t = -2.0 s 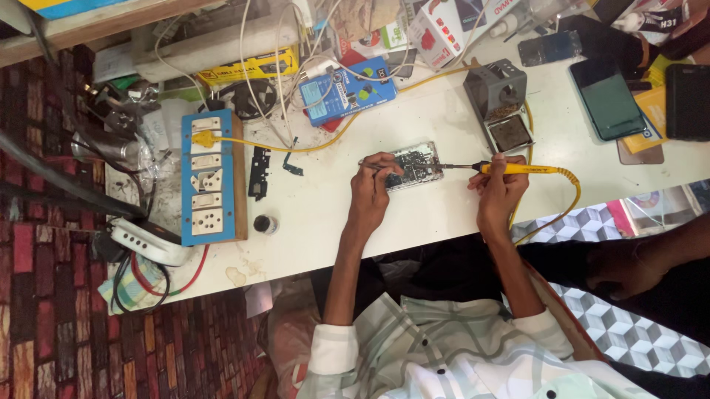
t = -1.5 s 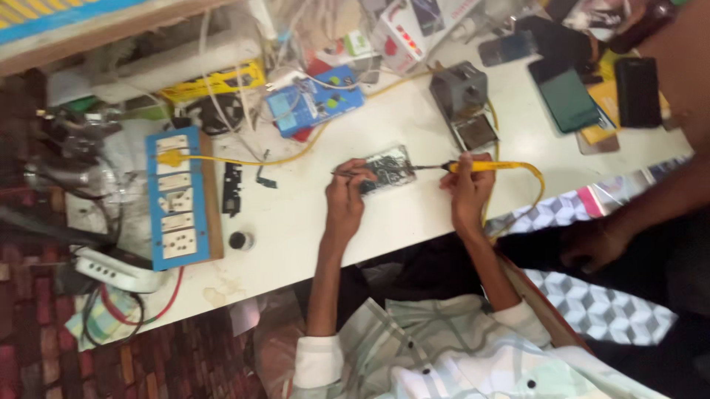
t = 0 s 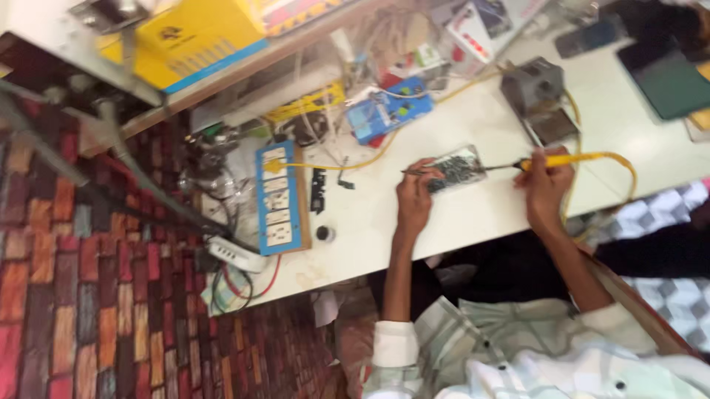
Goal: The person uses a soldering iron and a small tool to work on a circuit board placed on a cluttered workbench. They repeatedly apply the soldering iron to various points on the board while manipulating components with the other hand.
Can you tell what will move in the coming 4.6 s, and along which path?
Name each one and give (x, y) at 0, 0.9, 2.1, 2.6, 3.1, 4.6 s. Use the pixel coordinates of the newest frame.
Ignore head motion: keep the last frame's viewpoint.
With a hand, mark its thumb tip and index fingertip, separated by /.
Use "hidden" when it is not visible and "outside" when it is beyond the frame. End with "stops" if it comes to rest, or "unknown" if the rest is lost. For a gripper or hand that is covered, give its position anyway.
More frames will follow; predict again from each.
metal tweezers: (419, 173) (407, 180) (415, 174) stops
right hand: (538, 148)/(537, 159) (531, 154)/(528, 167) (523, 149)/(520, 163) (528, 149)/(526, 163) stops

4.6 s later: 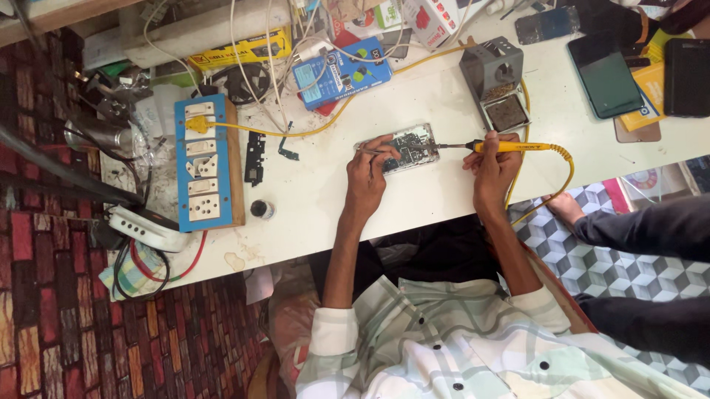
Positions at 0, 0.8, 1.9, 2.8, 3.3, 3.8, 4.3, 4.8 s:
yellow soldering iron: (499, 146) (504, 146) (511, 153) (507, 151) (503, 151) (506, 152) (506, 152) (466, 142)
metal tweezers: (375, 152) (373, 152) (371, 153) (372, 153) (372, 154) (370, 153) (373, 153) (574, 79)
left hand: (382, 151)/(388, 148) (383, 151)/(389, 153) (379, 150)/(390, 145) (383, 152)/(391, 142) (382, 153)/(391, 143) (378, 154)/(389, 142) (379, 151)/(390, 141) (574, 155)/(634, 123)
right hand: (493, 131)/(488, 144) (499, 129)/(493, 145) (505, 136)/(503, 153) (504, 135)/(498, 149) (500, 134)/(495, 148) (503, 135)/(497, 148) (501, 134)/(497, 147) (502, 145)/(500, 156)

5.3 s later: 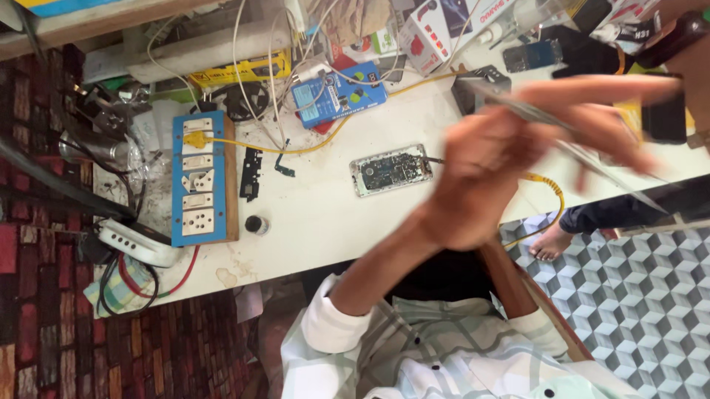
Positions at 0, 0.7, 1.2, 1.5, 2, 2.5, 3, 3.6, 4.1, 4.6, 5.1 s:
yellow soldering iron: (524, 176) (496, 175) stops
metal tweezers: (560, 139) (363, 165) (360, 167) (357, 168) (361, 172) (361, 169) (364, 171) (365, 175) (364, 174) (363, 173) (359, 170)
left hand: (543, 146)/(619, 119) (363, 159)/(379, 151) (361, 161)/(372, 156) (358, 163)/(368, 158) (361, 165)/(372, 161) (365, 164)/(377, 166) (369, 169)/(379, 169) (372, 171)/(379, 176) (369, 170)/(380, 172) (368, 170)/(379, 173) (365, 167)/(378, 167)

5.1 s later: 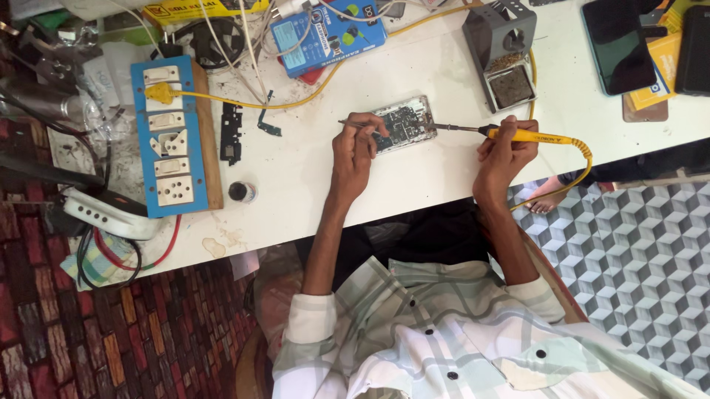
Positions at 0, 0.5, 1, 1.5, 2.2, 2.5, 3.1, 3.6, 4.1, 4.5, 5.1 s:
left hand: (367, 122)/(382, 123) (363, 121)/(378, 120) (367, 118)/(377, 119) (362, 120)/(375, 120) (362, 122)/(375, 121) (357, 118)/(369, 116) (358, 114)/(369, 112) (367, 121)/(378, 128) (373, 129)/(380, 132) (368, 127)/(377, 129) (379, 125)/(385, 118)

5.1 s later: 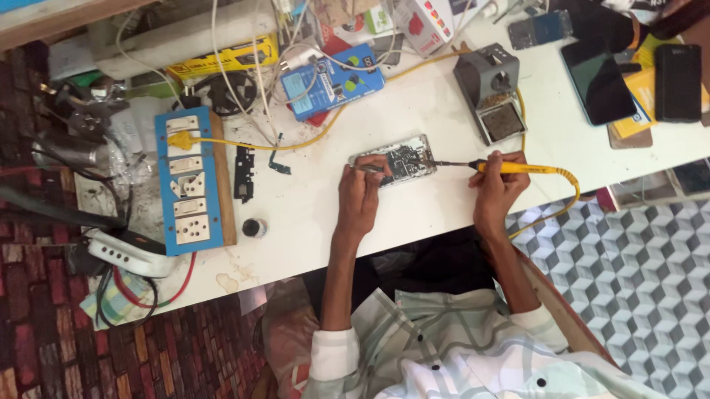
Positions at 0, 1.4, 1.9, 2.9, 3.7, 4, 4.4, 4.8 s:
metal tweezers: (368, 168) (351, 159) (362, 163) (351, 178) (357, 166) (371, 161) (357, 160) (367, 162)
left hand: (378, 167)/(383, 161) (355, 155)/(359, 147) (369, 158)/(378, 156) (356, 177)/(364, 166) (363, 161)/(374, 160) (374, 161)/(386, 159) (363, 156)/(372, 156) (375, 162)/(380, 163)

